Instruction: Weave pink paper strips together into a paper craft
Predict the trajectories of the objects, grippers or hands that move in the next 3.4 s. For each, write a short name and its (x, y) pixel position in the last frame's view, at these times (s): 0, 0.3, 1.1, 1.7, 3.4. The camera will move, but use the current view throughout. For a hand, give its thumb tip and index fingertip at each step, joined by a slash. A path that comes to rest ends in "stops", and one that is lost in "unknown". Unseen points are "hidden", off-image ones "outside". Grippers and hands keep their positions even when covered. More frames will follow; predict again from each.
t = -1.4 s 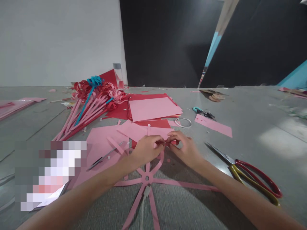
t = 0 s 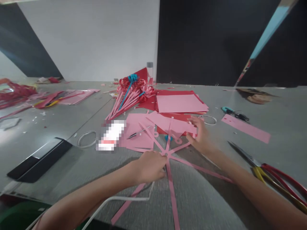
white charging cable: (141, 199) (134, 196) (99, 196) (102, 189) (99, 192)
left hand: (164, 173)/(164, 171) (158, 162)/(158, 161) (97, 163)/(99, 166) (100, 160)/(100, 166) (81, 170)/(87, 170)
right hand: (188, 132)/(189, 117) (185, 126)/(188, 112) (120, 122)/(124, 109) (115, 123)/(119, 111) (189, 143)/(192, 133)

